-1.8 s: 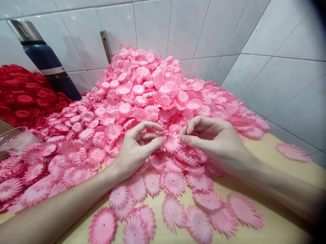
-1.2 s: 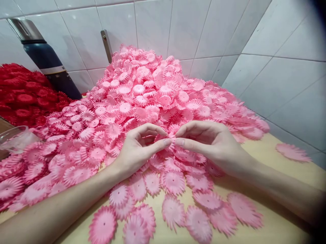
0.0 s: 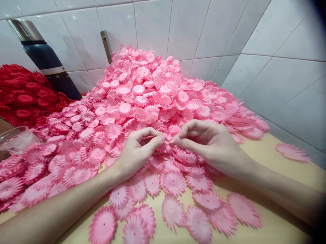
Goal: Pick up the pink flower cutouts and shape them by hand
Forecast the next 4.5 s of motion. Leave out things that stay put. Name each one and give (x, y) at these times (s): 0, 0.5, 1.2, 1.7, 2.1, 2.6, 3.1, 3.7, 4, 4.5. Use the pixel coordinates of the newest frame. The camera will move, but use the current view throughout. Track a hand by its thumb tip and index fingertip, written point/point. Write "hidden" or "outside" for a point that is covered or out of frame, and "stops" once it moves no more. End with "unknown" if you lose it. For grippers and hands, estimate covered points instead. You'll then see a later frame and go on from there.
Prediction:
small stack of pink flower cutouts: (169, 140) (171, 141) (168, 136) (170, 139) (168, 138) (165, 136) (165, 139) (163, 140) (162, 139) (158, 138)
left hand: (168, 136)/(166, 143) (174, 143)/(171, 146) (162, 138)/(157, 142) (170, 144)/(168, 132) (170, 141)/(168, 140) (169, 139)/(161, 143) (165, 133)/(153, 139) (173, 143)/(168, 138) (172, 139)/(162, 142) (172, 137)/(159, 141)
right hand: (173, 145)/(181, 140) (173, 145)/(181, 141) (180, 132)/(180, 134) (173, 149)/(175, 143) (173, 147)/(173, 135) (171, 144)/(180, 145) (173, 138)/(188, 144) (170, 148)/(173, 144) (170, 144)/(179, 147) (171, 145)/(182, 148)

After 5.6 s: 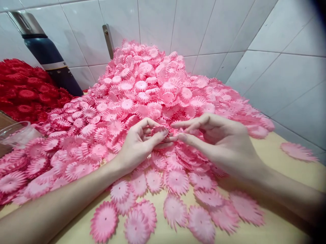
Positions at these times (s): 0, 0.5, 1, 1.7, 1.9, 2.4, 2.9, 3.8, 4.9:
small stack of pink flower cutouts: (161, 131) (174, 125) (174, 134) (174, 136) (175, 136) (173, 134) (174, 135) (168, 139) (158, 125)
left hand: (167, 130)/(159, 130) (169, 131)/(175, 124) (177, 142)/(177, 136) (174, 137)/(174, 137) (176, 139)/(175, 137) (169, 132)/(162, 134) (174, 141)/(169, 132) (175, 140)/(167, 141) (166, 126)/(159, 128)
right hand: (180, 137)/(191, 134) (176, 145)/(171, 135) (176, 142)/(174, 138) (177, 138)/(178, 134) (178, 139)/(178, 136) (184, 136)/(184, 136) (175, 144)/(179, 138) (171, 148)/(176, 146) (180, 144)/(191, 133)

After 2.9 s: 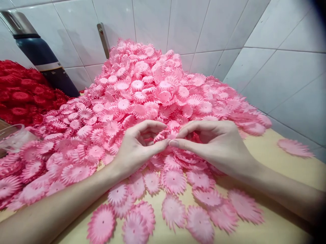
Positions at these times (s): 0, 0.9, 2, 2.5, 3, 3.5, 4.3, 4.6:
small stack of pink flower cutouts: (171, 135) (165, 139) (154, 125) (176, 128) (176, 123) (182, 132) (175, 133) (174, 134)
left hand: (171, 141)/(166, 132) (172, 140)/(164, 141) (162, 126)/(156, 129) (169, 126)/(177, 119) (164, 119)/(166, 113) (175, 127)/(185, 110) (182, 145)/(185, 128) (178, 147)/(177, 132)
right hand: (172, 144)/(175, 138) (168, 148)/(174, 146) (176, 144)/(187, 133) (174, 145)/(174, 131) (179, 135)/(180, 134) (180, 140)/(189, 140) (175, 140)/(178, 129) (174, 140)/(178, 129)

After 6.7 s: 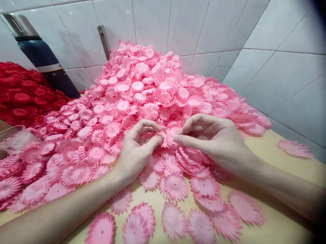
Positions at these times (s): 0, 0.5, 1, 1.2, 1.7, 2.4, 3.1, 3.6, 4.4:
small stack of pink flower cutouts: (170, 138) (171, 136) (172, 136) (173, 137) (172, 135) (172, 135) (172, 135) (172, 133) (159, 128)
left hand: (167, 137)/(163, 134) (173, 139)/(171, 139) (174, 140)/(174, 139) (175, 141)/(175, 140) (175, 139)/(174, 142) (173, 139)/(174, 141) (175, 141)/(175, 140) (167, 135)/(168, 136) (162, 128)/(159, 132)
right hand: (175, 143)/(183, 134) (174, 143)/(182, 135) (174, 146)/(179, 137) (173, 145)/(179, 137) (174, 143)/(180, 137) (174, 144)/(181, 137) (175, 143)/(182, 137) (185, 127)/(177, 130) (158, 131)/(166, 129)

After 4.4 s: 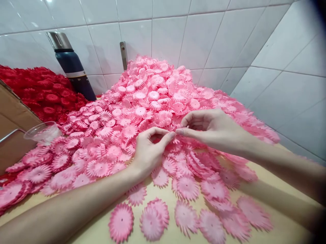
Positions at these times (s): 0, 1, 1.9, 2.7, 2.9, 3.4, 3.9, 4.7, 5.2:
small stack of pink flower cutouts: (174, 132) (173, 129) (176, 127) (176, 124) (173, 123) (171, 128) (170, 129) (170, 125) (171, 128)
left hand: (177, 133)/(174, 136) (172, 126)/(171, 127) (172, 130)/(171, 131) (171, 128)/(168, 124) (169, 128)/(168, 124) (171, 126)/(165, 123) (171, 127)/(167, 128) (174, 128)/(163, 125) (174, 128)/(163, 127)
right hand: (174, 135)/(180, 133) (187, 112)/(190, 111) (187, 122)/(182, 124) (176, 114)/(182, 111) (178, 107)/(184, 106) (187, 119)/(187, 111) (175, 130)/(176, 123) (175, 127)/(173, 124) (178, 133)/(172, 126)

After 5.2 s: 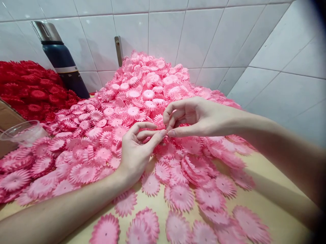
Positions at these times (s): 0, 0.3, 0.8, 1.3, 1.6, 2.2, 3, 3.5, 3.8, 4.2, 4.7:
small stack of pink flower cutouts: (165, 130) (164, 129) (165, 130) (164, 126) (163, 126) (161, 130) (161, 130) (159, 131) (159, 131) (157, 135) (155, 128)
left hand: (168, 131)/(157, 129) (167, 131)/(157, 129) (170, 132)/(157, 128) (166, 133)/(156, 129) (165, 134)/(157, 128) (156, 129)/(151, 142) (162, 128)/(162, 140) (158, 129)/(157, 146) (158, 130)/(155, 148) (156, 132)/(158, 149) (153, 121)/(158, 132)
right hand: (171, 136)/(166, 128) (172, 136)/(165, 129) (172, 134)/(170, 130) (173, 131)/(177, 134) (170, 133)/(175, 136) (172, 125)/(184, 127) (170, 123)/(178, 133) (165, 112)/(177, 118) (165, 111)/(174, 118) (175, 94)/(186, 96) (167, 135)/(169, 122)

